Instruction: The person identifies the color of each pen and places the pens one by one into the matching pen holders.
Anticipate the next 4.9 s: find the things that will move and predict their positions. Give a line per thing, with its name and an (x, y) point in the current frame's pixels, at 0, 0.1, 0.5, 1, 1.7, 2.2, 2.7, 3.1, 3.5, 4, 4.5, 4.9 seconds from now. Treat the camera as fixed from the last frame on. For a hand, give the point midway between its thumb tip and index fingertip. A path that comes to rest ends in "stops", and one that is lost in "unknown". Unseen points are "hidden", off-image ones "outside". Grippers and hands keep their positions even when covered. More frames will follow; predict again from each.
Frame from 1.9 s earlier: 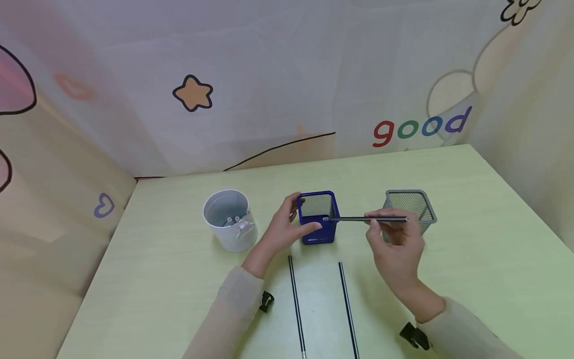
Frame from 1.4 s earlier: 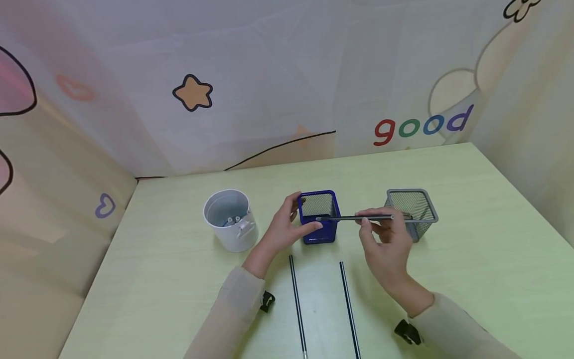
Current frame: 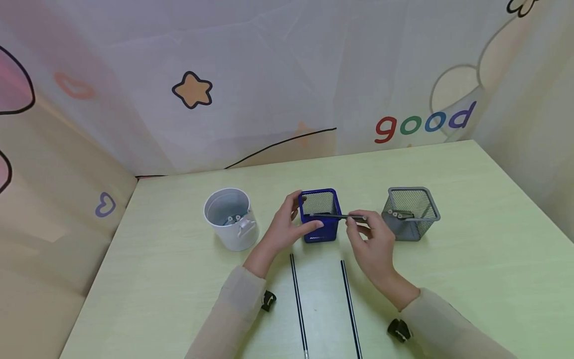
dark striped pencil: (351, 310) (351, 310) (351, 310) (351, 310) (351, 310) (351, 310) (351, 310) (354, 313) (360, 314) (365, 317) stops
right hand: (347, 215) (347, 215) (345, 216) (345, 219) (348, 234) (345, 264) (348, 279) (348, 285) (350, 286) (352, 291) stops

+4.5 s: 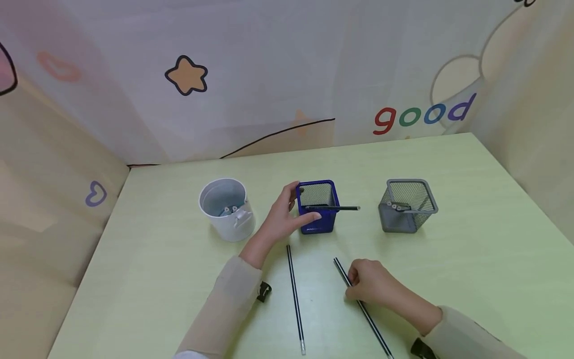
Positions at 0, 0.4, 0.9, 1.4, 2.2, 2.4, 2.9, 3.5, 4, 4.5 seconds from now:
dark striped pencil: (363, 308) (364, 306) (369, 301) (370, 295) (367, 266) (367, 262) (370, 242) (373, 224) (362, 216) (349, 218)
right hand: (349, 282) (351, 280) (357, 274) (361, 268) (370, 250) (371, 247) (373, 233) (378, 220) (369, 214) (355, 217)

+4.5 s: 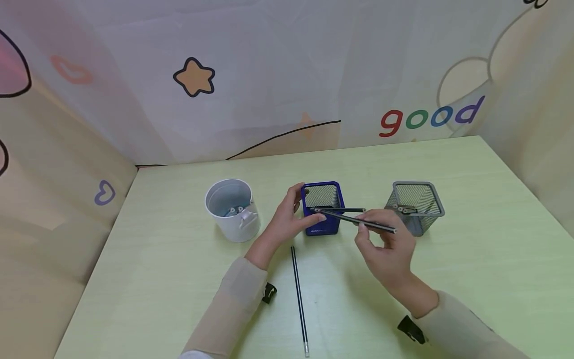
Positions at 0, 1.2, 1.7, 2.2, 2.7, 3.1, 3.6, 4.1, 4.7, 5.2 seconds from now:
dark striped pencil: (354, 220) (338, 211) (335, 210) (333, 209) (339, 209) stops
right hand: (361, 219) (343, 212) (339, 210) (337, 211) (341, 217) (339, 223) (321, 241) (308, 266) (302, 280) (303, 284)

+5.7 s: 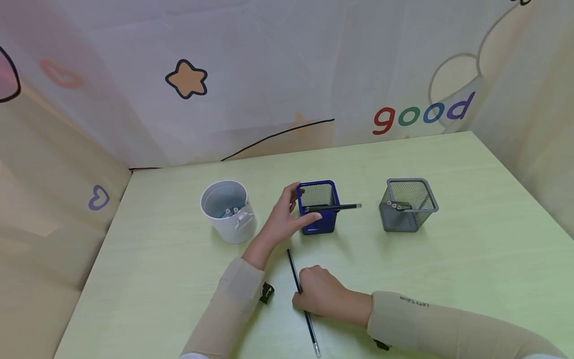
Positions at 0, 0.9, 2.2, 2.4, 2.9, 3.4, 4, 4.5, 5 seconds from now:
dark striped pencil: (303, 303) (318, 300) (337, 258) (341, 246) (349, 231) (346, 220) (337, 223) (332, 219) (327, 214)
right hand: (306, 290) (315, 290) (336, 255) (339, 244) (345, 231) (342, 217) (333, 218) (327, 215) (327, 215)

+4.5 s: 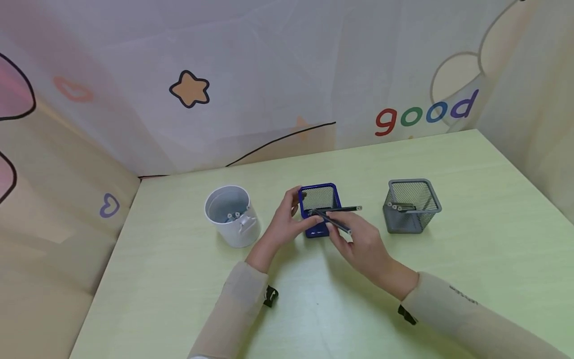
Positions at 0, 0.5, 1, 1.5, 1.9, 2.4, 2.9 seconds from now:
dark striped pencil: (333, 221) (328, 217) (324, 213) (323, 212) (327, 212) stops

